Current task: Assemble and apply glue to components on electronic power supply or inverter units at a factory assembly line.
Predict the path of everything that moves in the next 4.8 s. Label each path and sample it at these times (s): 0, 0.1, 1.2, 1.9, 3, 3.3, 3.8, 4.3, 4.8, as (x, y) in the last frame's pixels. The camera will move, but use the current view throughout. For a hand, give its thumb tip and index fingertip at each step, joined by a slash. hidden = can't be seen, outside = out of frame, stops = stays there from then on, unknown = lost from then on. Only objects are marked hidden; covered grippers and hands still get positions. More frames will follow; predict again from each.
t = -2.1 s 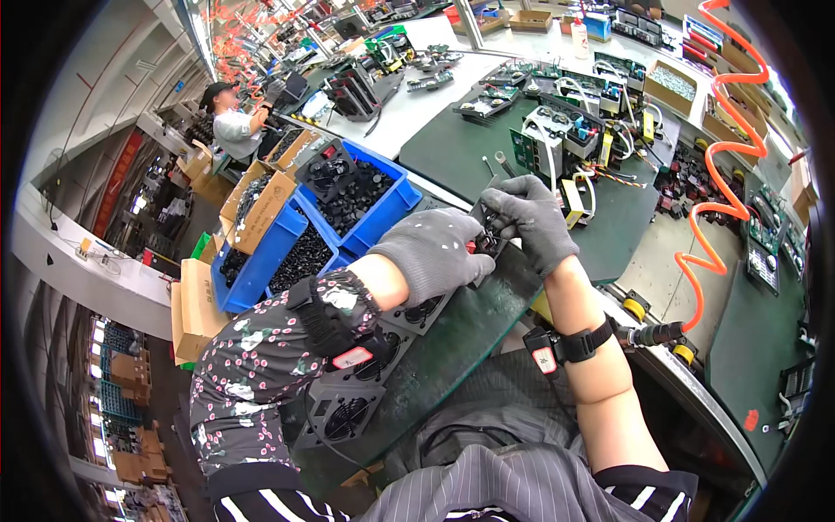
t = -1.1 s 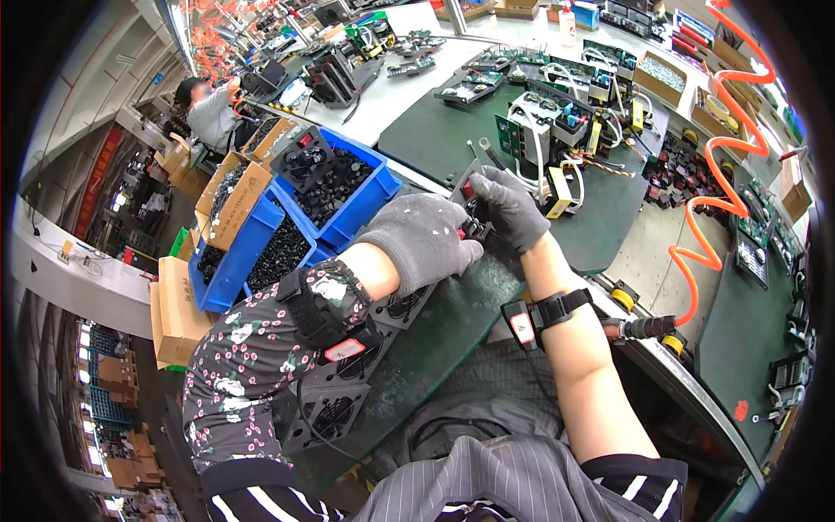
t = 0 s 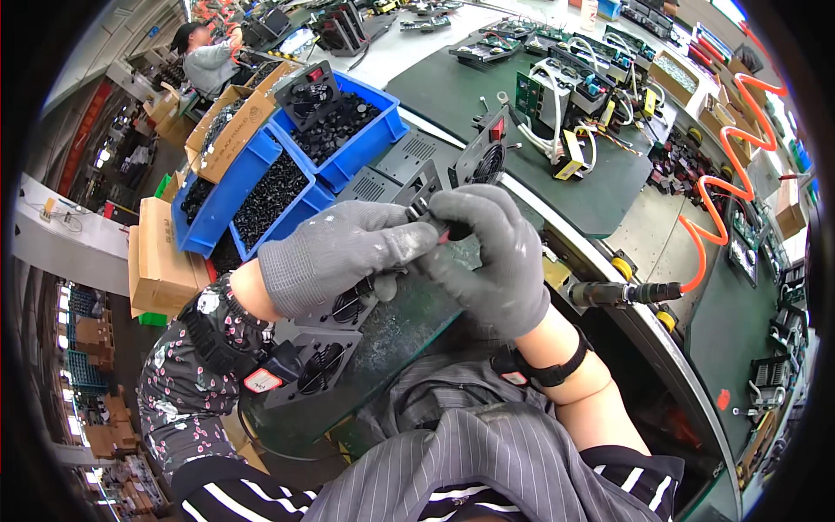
red rocker switch: (434, 224) (449, 216) (430, 183) hidden (422, 183) stops
red rocker switch: hidden hidden hidden hidden (354, 267) (356, 263) (358, 257) (319, 286) (319, 286)
red rocker switch: hidden hidden hidden hidden hidden hidden hidden (255, 270) (257, 333)
left hand: (433, 235)/(427, 262) (427, 248)/(423, 257) (424, 197)/(394, 195) (422, 193)/(396, 190) (297, 242)/(298, 233) (344, 291)/(320, 280) (357, 274)/(333, 264) (222, 189)/(282, 201) (247, 329)/(280, 293)
right hand: (425, 252)/(441, 208) (443, 227)/(454, 191) (435, 183)/(424, 151) (443, 188)/(416, 168) (377, 268)/(355, 243) (379, 273)/(356, 265) (381, 256)/(365, 230) (301, 311)/(281, 245) (284, 339)/(249, 298)

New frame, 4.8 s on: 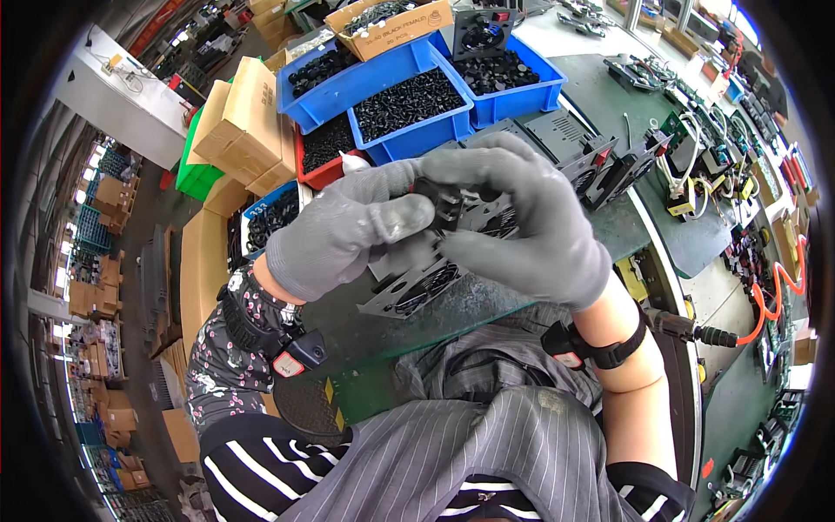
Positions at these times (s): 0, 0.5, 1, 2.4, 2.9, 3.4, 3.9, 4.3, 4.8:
red rocker switch: (441, 209) (453, 274) (443, 278) (448, 291) stops
left hand: (433, 198)/(458, 184) (423, 252)/(448, 238) (420, 293)/(394, 279) (435, 237)/(439, 230) (446, 242)/(453, 240) (352, 79)/(342, 70) (361, 84)/(341, 82) (355, 90)/(338, 87) (346, 97)/(343, 83)
right hand: (460, 231)/(441, 167) (448, 314)/(426, 231) (467, 287)/(446, 267) (622, 199)/(643, 161) (631, 198)/(642, 164) (631, 191)/(642, 168) stops

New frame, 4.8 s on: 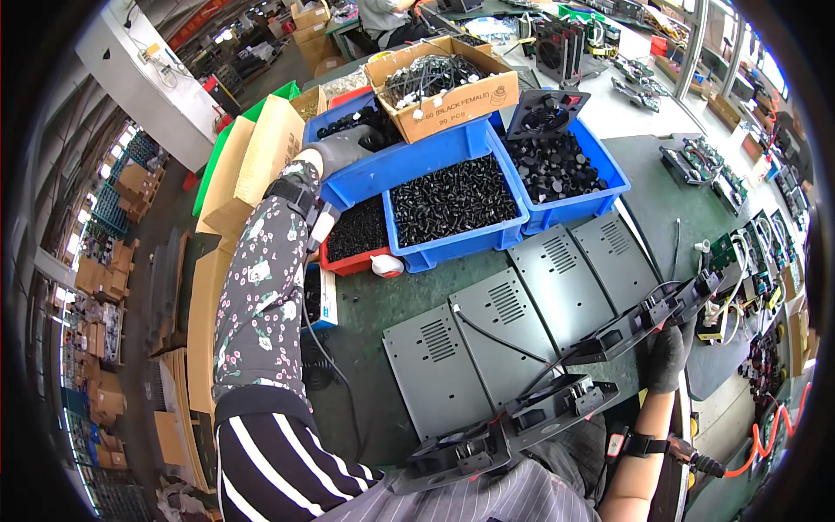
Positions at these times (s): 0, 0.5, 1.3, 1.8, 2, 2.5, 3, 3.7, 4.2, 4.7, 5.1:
black cable gland: hidden hidden (528, 298) (573, 254) (573, 254) (573, 254) (604, 252) (696, 311) hidden hidden hidden
black cable gland: hidden hidden (476, 339) (501, 367) stops
left hand: (380, 165)/(377, 143) (340, 110)/(347, 105) (493, 297)/(496, 278) (470, 252)/(469, 241) (383, 140)/(382, 137) (509, 211)/(528, 200) (596, 261)/(590, 248) (554, 324)/(564, 312) (316, 287)/(319, 282) (304, 300)/(295, 279) (298, 295)/(294, 278)
right hand: (670, 317)/(681, 289) (674, 322)/(683, 291) (674, 318)/(682, 285) (672, 319)/(684, 287) (675, 318)/(682, 287) (673, 319)/(683, 288) (682, 331)/(707, 307) (686, 316)/(701, 303) (710, 292)/(699, 284) stops

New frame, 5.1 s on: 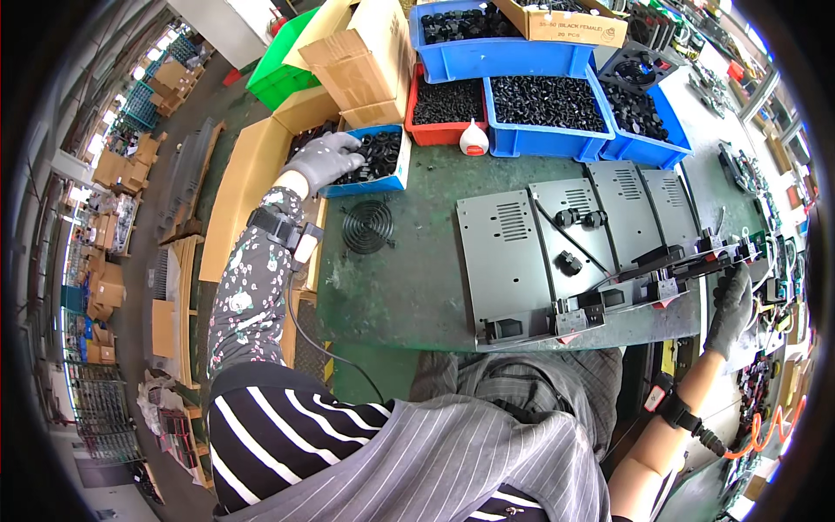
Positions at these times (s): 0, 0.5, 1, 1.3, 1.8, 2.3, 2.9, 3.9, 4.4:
black plastic lock nut: hidden hidden hidden hidden hidden (623, 207) hidden (731, 249) hidden
black plastic lock nut: hidden hidden hidden hidden (623, 214) (644, 207) stops
left hand: (361, 160)/(357, 145) (359, 149)/(356, 143) (339, 149)/(338, 153) (377, 126)/(385, 129) (632, 198)/(627, 205) (632, 192)/(633, 188) (630, 217)/(626, 215) (732, 250)/(723, 243) (735, 263)/(722, 259)
right hand: (741, 270)/(733, 265) (740, 277)/(735, 268) (740, 276)/(731, 267) (741, 278)/(730, 269) (736, 275)/(722, 277) (723, 281)/(736, 271) (721, 276)/(737, 270) (722, 280)/(733, 274) (735, 272)/(719, 281)

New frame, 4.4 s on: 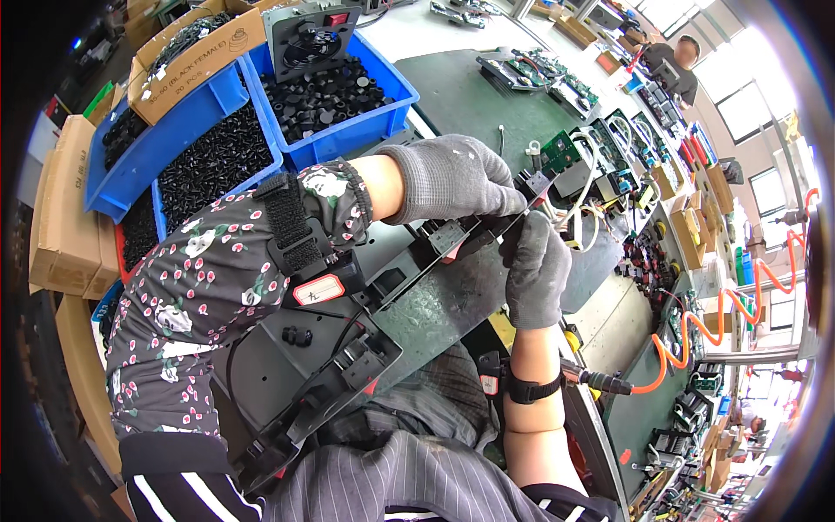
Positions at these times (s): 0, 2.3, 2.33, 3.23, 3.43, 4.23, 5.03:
black cable gland: hidden hidden hidden hidden hidden (309, 260) (465, 288)
left hand: (519, 211)/(502, 208) (505, 205)/(506, 202) (504, 205)/(504, 202) (501, 201)/(504, 191) (506, 201)/(512, 193) (320, 270)/(302, 249) (366, 208)/(368, 201)
right hand: (528, 217)/(513, 231) (514, 213)/(530, 216) (514, 213)/(528, 220) (509, 207)/(508, 208) (516, 197)/(501, 206) (515, 289)/(504, 275) (453, 299)/(489, 276)

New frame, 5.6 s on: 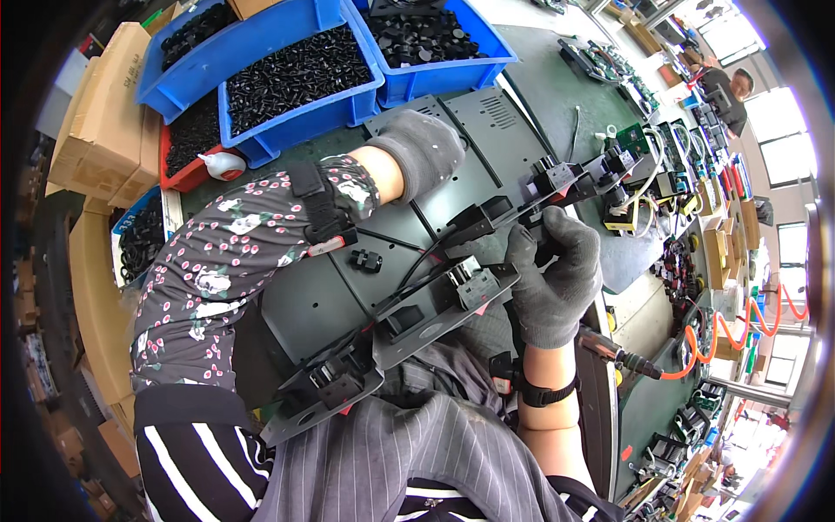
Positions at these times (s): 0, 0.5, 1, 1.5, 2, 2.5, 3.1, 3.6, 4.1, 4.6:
black cable gland: (535, 228) (538, 227) (543, 225) (548, 220) hidden hidden hidden (535, 227) (533, 214) (533, 211)
black plastic lock nut: hidden (502, 155) (529, 203) (530, 202) (530, 202) (530, 202) (533, 203) (532, 200) (530, 197) (526, 194)
left hand: (442, 159)/(443, 158) (487, 160)/(481, 152) (508, 208)/(520, 195) (531, 196)/(515, 194) (526, 206)/(517, 197) (517, 212)/(523, 187) (525, 211)/(525, 183) (510, 210)/(535, 197) (524, 195)/(531, 185) (520, 198)/(529, 180)
right hand: (518, 236)/(548, 220) (516, 228)/(548, 211) (518, 229)/(550, 213) (533, 215)/(547, 217) (547, 216)/(535, 229) (547, 214)/(536, 228) (543, 218)/(538, 226) (562, 208)/(525, 233) (560, 206)/(524, 225) (519, 214)/(541, 218)

